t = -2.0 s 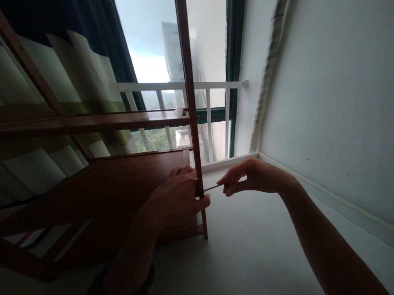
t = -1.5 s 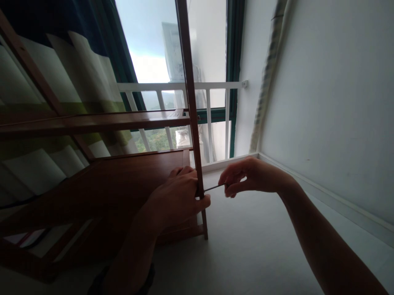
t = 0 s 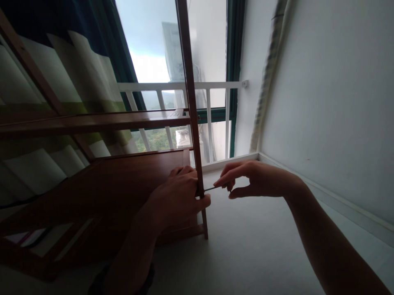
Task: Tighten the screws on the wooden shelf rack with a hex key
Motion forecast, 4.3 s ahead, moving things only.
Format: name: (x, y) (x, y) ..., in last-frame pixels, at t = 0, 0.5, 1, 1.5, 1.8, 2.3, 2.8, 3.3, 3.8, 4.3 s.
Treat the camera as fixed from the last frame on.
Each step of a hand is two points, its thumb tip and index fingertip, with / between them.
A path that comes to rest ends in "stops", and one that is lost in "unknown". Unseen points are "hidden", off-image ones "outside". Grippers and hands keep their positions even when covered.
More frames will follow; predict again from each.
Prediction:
left hand: (208, 195)/(202, 201) (209, 195)/(202, 201) (208, 194)/(199, 201) (208, 194)/(199, 202) (208, 195)/(200, 201) (208, 194)/(200, 200) (211, 196)/(205, 190) (153, 219)/(156, 190) (180, 206)/(174, 185) (204, 193)/(196, 181)
right hand: (232, 199)/(212, 188) (229, 195)/(221, 193) (224, 180)/(221, 190) (231, 191)/(221, 183) (228, 189)/(215, 181) (223, 190)/(235, 207) (223, 190)/(228, 200) (223, 192)/(216, 191) (220, 195)/(224, 198) (218, 192)/(222, 196)

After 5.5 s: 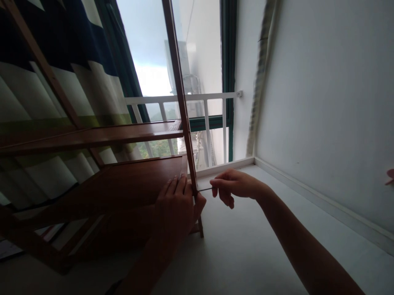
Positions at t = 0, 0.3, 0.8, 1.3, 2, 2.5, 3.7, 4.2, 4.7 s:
wooden shelf rack: (114, 135) (114, 135) (114, 135) (114, 135) (114, 135) (136, 136) (176, 131) (165, 134) (163, 133)
metal hex key: (206, 189) (206, 189) (207, 188) (223, 175) hidden hidden hidden (166, 222) (161, 227)
left hand: (198, 192)/(193, 185) (198, 192)/(193, 186) (198, 193)/(192, 184) (197, 193)/(192, 185) (65, 230)/(55, 212) unknown
right hand: (210, 183)/(216, 198) (209, 181)/(222, 190) (216, 192)/(216, 201) (223, 172)/(235, 187) (198, 176)/(194, 188) (207, 183)/(197, 188) (238, 186)/(238, 191) (164, 236)/(164, 238) (158, 235)/(158, 238)

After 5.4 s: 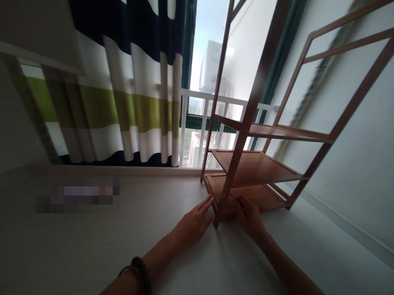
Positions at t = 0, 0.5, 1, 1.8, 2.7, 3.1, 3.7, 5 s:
metal hex key: (214, 213) (216, 218) (214, 215) (211, 219) (199, 153) (200, 158) (200, 146) (203, 151)
left hand: (211, 216)/(214, 199) (213, 217)/(217, 216) (215, 218)/(213, 218) (213, 210)/(211, 216) (200, 152)/(198, 155) (200, 149)/(202, 153) (201, 146)/(200, 146) (201, 149)/(202, 151)
right hand: (234, 201)/(235, 210) (222, 222)/(228, 233) (218, 223)/(214, 223) (224, 216)/(224, 218) unknown

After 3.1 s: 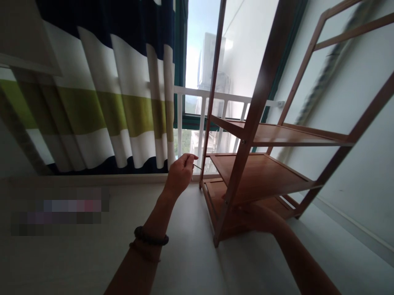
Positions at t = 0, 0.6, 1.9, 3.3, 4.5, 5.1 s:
metal hex key: (196, 166) (197, 151) (200, 156) stops
left hand: (196, 157)/(199, 160) (197, 151)/(197, 151) (198, 153)/(200, 156) stops

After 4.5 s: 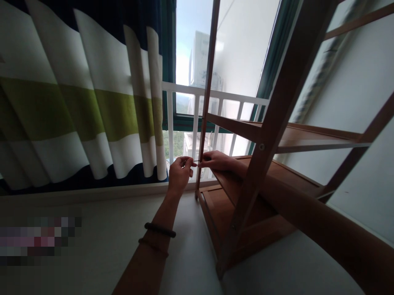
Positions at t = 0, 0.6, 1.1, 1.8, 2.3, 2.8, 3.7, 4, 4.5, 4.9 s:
left hand: (194, 158)/(193, 160) (188, 166)/(192, 161) (190, 167)/(187, 162) (190, 163)/(189, 165) (191, 161)/(190, 167) (189, 161)/(184, 175) (190, 161)/(192, 169) (190, 162)/(191, 171) (190, 163)/(187, 170) (190, 161)/(188, 162)

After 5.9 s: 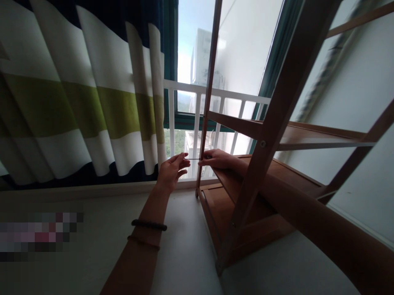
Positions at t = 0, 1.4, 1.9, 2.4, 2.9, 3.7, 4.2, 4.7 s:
left hand: (188, 154)/(188, 155) (190, 157)/(188, 165) (190, 158)/(189, 165) (191, 158)/(190, 155) (189, 151)/(192, 155) (189, 155)/(187, 164) (192, 162)/(190, 164) (191, 160)/(192, 164)

